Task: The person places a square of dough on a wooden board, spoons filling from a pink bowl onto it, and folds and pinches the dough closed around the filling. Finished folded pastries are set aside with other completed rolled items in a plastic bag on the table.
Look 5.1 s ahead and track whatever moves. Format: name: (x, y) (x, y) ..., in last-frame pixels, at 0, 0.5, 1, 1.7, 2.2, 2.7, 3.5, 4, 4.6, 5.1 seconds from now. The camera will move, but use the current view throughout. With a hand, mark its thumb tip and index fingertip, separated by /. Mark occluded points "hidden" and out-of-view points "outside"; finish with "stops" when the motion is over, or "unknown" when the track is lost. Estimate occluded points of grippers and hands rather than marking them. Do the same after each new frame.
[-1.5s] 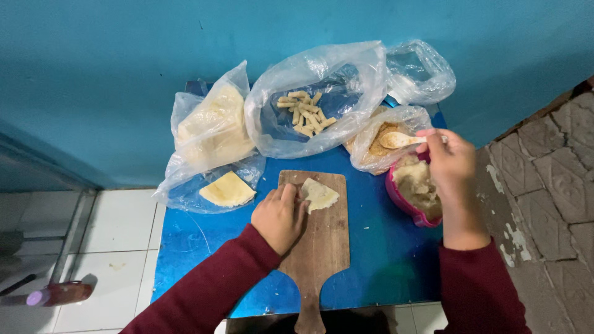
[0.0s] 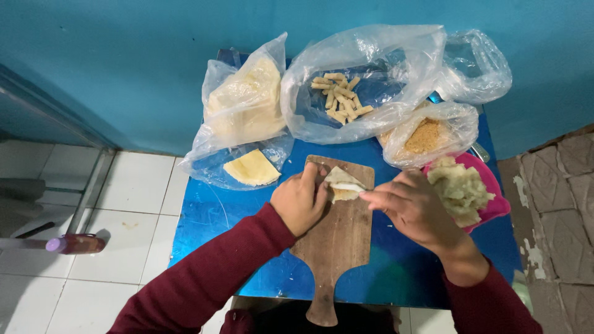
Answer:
white plastic spoon: (353, 188) (432, 145) (439, 149) stops
thin dough wrapper: (342, 183) (343, 185) (347, 186) (345, 185) (340, 184) (338, 182) (338, 177) (338, 176) (337, 174) (337, 169)
left hand: (324, 184)/(319, 174) (328, 192)/(325, 175) (333, 187)/(336, 172) (333, 193)/(340, 176) (332, 195)/(336, 186) (339, 202)/(336, 184) (332, 187)/(331, 182) (329, 179)/(328, 175) (326, 177)/(329, 173) (325, 173)/(329, 166)
right hand: (373, 206)/(363, 195) (447, 160)/(443, 155) (384, 175)/(387, 170) (352, 187)/(361, 168) (350, 189)/(351, 165) (348, 185)/(348, 182) (346, 188)/(343, 182) (342, 178)/(345, 173) (343, 173)/(343, 170) (346, 173)/(337, 162)

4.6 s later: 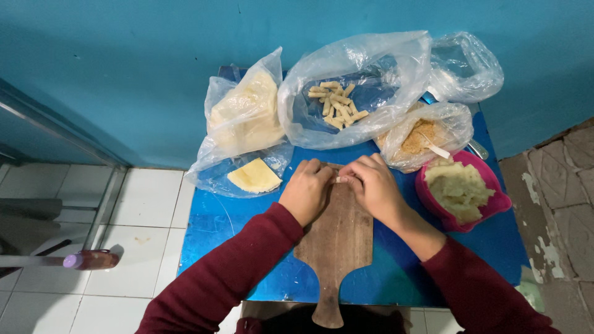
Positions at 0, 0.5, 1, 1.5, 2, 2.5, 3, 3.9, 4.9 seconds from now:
stack of yellow dough wrappers: (254, 175) (254, 175) (254, 175) (254, 175) (259, 177) (261, 177) (301, 165) (322, 174) (329, 181)
thin dough wrapper: (339, 178) (338, 173) (340, 163) (328, 163) hidden hidden hidden hidden hidden
left hand: (328, 182)/(331, 178) (327, 178)/(331, 171) (330, 175)/(331, 157) (318, 155)/(320, 154) (251, 167)/(249, 159) (253, 183)/(243, 163) (294, 167)/(285, 157) (307, 177)/(310, 164) (312, 184)/(318, 180)
right hand: (344, 177)/(344, 174) (347, 177)/(338, 167) (351, 167)/(343, 149) (357, 171)/(357, 150) (346, 185)/(343, 166) (344, 190)/(340, 172) (334, 209)/(338, 162) (359, 188)/(363, 171) (388, 163)/(380, 160)

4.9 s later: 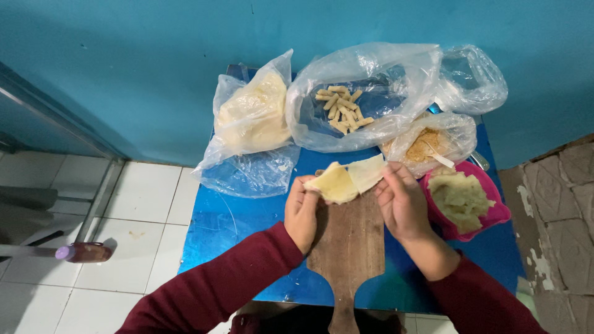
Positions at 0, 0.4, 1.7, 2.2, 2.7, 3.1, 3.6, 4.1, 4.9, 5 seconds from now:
stack of yellow dough wrappers: (332, 184) (304, 168) (304, 171) (307, 173) (313, 176) (318, 176) (342, 187) (339, 186) (329, 185) (315, 181)
thin dough wrapper: (368, 173) (344, 184) (344, 185) (344, 185) (344, 185) hidden hidden hidden hidden hidden
thin dough wrapper: hidden hidden (375, 176) (344, 193) (344, 195) (344, 196) (345, 199) stops
left hand: (315, 186)/(320, 183) (291, 178)/(293, 169) (288, 178)/(292, 173) (290, 179)/(295, 172) (295, 178)/(301, 171) (301, 177)/(306, 172) (335, 202)/(337, 198) (334, 196)/(334, 192) (318, 188)/(315, 180) (304, 183)/(302, 175)
right hand: (390, 169)/(383, 166) (347, 198)/(350, 194) (381, 179)/(384, 174) (346, 210)/(347, 204) (340, 216)/(342, 203) (339, 218)/(338, 205) (347, 205)/(356, 195) (348, 204)/(351, 196) (387, 178)/(379, 177) (396, 171)/(389, 170)

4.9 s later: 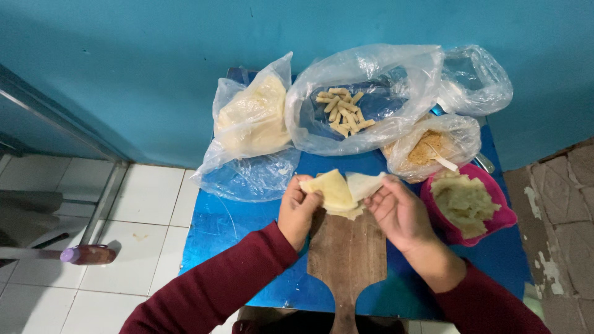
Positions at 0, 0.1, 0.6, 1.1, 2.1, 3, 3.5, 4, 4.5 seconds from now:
stack of yellow dough wrappers: (329, 188) (315, 185) (309, 177) (312, 179) (320, 181) (344, 193) (343, 196) (342, 195) (322, 188)
thin dough wrapper: (365, 185) (373, 182) (346, 199) (344, 206) (349, 217) (349, 217) (349, 217) (349, 217) hidden
thin dough wrapper: hidden hidden hidden hidden hidden hidden hidden (367, 190) (352, 213)
left hand: (319, 191)/(316, 183) (305, 187)/(303, 178) (299, 181)/(297, 174) (303, 182)/(299, 174) (310, 183)/(307, 178) (335, 202)/(335, 196) (341, 210)/(342, 203) (330, 201)/(331, 197) (306, 189)/(307, 184)
right hand: (389, 181)/(381, 180) (398, 173)/(391, 173) (354, 222)/(355, 217) (350, 233)/(348, 223) (365, 191)/(368, 183) (348, 215)/(359, 200) (357, 204)/(363, 197) (378, 194)/(379, 189) (376, 221)/(379, 215)

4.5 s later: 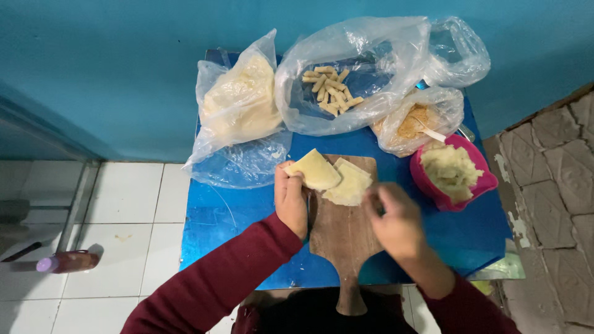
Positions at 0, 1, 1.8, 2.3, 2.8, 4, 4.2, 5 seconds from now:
stack of yellow dough wrappers: (315, 171) (351, 185) (314, 173) (314, 173) (350, 192) (315, 179) (316, 178) (351, 202)
thin dough wrapper: hidden hidden (393, 188) (350, 197) hidden hidden hidden hidden
thin dough wrapper: hidden hidden hidden hidden hidden (350, 207) (350, 209) (348, 224)
left hand: (299, 173)/(300, 168) (342, 194)/(344, 189) (291, 170)/(299, 168) (293, 170)/(299, 168) (343, 198)/(343, 197) (294, 170)/(299, 172) (297, 170)/(301, 173) (345, 205)/(347, 200)
right hand: (369, 198)/(372, 192) (352, 199)/(365, 186) (395, 193)/(399, 191) (349, 220)/(348, 210) (354, 207)/(366, 197) (352, 226)/(353, 219) (347, 231)/(348, 223) (357, 211)/(365, 199)

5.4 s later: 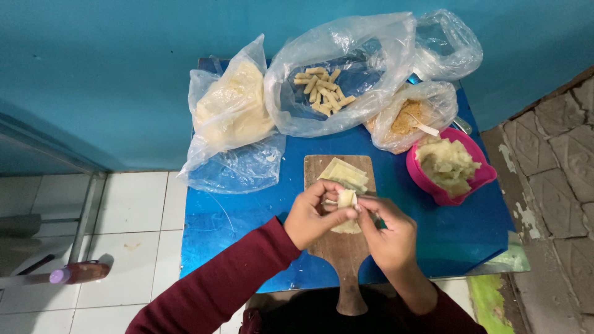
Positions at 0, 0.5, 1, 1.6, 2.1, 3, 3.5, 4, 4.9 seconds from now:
stack of yellow dough wrappers: (345, 199) (337, 195) (313, 180) (310, 179) (330, 200) (249, 180) (256, 180) (252, 185) (252, 185)
thin dough wrapper: hidden (377, 194) (349, 215) (348, 217) (357, 224) stops
left hand: (347, 212)/(343, 196) (322, 189)/(318, 184) (304, 180)/(300, 173) (301, 179)/(297, 172) (315, 192)/(317, 178) (244, 173)/(238, 154) (269, 193)/(267, 172) (363, 303)/(349, 286) (351, 287)/(351, 266)
right hand: (360, 208)/(362, 198) (403, 198)/(400, 195) (363, 227)/(364, 222) (344, 243)/(349, 226) (391, 217)/(394, 204) (408, 185)/(416, 171) (412, 188)/(428, 174) (412, 188)/(424, 182) (414, 185)/(434, 187)

